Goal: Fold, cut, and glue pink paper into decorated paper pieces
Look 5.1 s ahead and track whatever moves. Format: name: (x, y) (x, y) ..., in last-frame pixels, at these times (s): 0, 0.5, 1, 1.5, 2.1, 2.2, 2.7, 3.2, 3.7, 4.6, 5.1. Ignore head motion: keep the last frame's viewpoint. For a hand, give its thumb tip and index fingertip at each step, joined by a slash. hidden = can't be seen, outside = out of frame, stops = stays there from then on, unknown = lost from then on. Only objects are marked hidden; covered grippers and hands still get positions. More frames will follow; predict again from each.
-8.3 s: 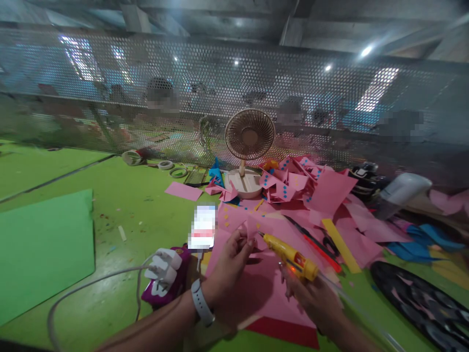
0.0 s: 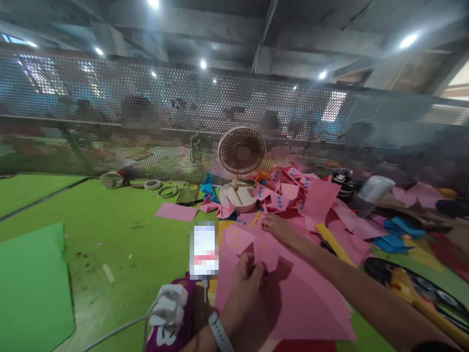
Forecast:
right hand: (264, 227)/(263, 229) (267, 223)/(264, 226) (271, 247)/(272, 252) (269, 250)/(267, 254) (268, 256)/(263, 255) (269, 257)/(264, 255) (270, 256)/(267, 255) (271, 262)/(265, 262) (271, 262)/(265, 264) (272, 257)/(268, 259) (272, 257)/(267, 260)

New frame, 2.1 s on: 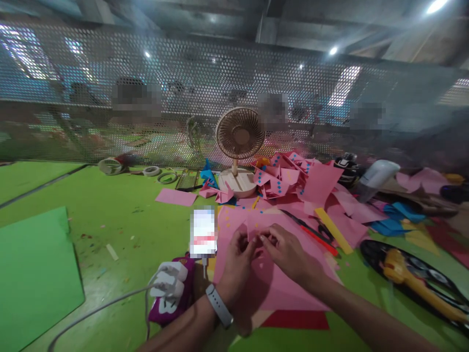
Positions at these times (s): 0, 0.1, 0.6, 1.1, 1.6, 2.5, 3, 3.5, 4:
left hand: (261, 237)/(253, 238) (260, 238)/(254, 239) (262, 238)/(254, 240) (264, 239)/(256, 240) (264, 239)/(258, 240) (264, 239)/(262, 238) (265, 239)/(262, 238) (264, 237)/(262, 244) (265, 238)/(260, 245)
right hand: (264, 238)/(259, 237) (264, 238)/(260, 237) (266, 238)/(263, 237) (266, 244)/(260, 243) (266, 243)/(261, 245) (268, 238)/(263, 240) (267, 239)/(263, 242) (268, 240)/(263, 243) (272, 230)/(273, 223)

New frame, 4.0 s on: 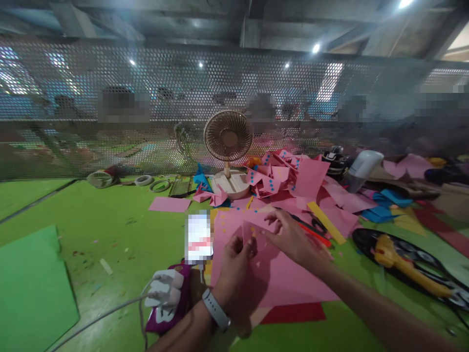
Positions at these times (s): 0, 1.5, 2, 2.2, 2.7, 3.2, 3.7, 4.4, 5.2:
yellow hot glue gun: (391, 255) (391, 255) (389, 252) (389, 252) (404, 244) (299, 239) (294, 250) stops
folded pink paper piece: (251, 234) (253, 229) (254, 227) (255, 224) (254, 226) stops
right hand: (265, 229)/(266, 222) (284, 205)/(281, 204) (402, 247)/(398, 245) (407, 271)/(400, 257) (405, 253)/(403, 243) (297, 256)/(293, 254) (292, 268)/(287, 265) (288, 269)/(291, 271) (288, 269)/(294, 272)

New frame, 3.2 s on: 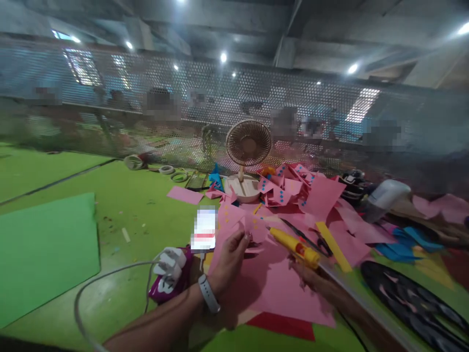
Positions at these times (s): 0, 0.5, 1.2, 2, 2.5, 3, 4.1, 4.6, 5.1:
yellow hot glue gun: (298, 249) (292, 260) (289, 262) (290, 262) (290, 262) (324, 255) (390, 288) stops
right hand: (293, 264)/(290, 264) (286, 275)/(282, 274) (282, 276)/(285, 280) (282, 276)/(288, 281) (282, 277)/(286, 281) (307, 264)/(305, 255) (294, 229)/(290, 231) (257, 215)/(256, 217) (258, 212)/(256, 215)

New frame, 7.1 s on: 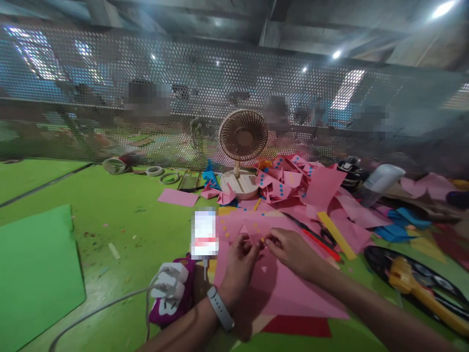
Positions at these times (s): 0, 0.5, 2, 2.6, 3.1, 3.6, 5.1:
right hand: (268, 242)/(269, 247) (268, 242)/(266, 246) (269, 238)/(270, 241) (269, 237)/(270, 242) (272, 233)/(272, 241) (273, 237)/(270, 241) (271, 236)/(271, 242)

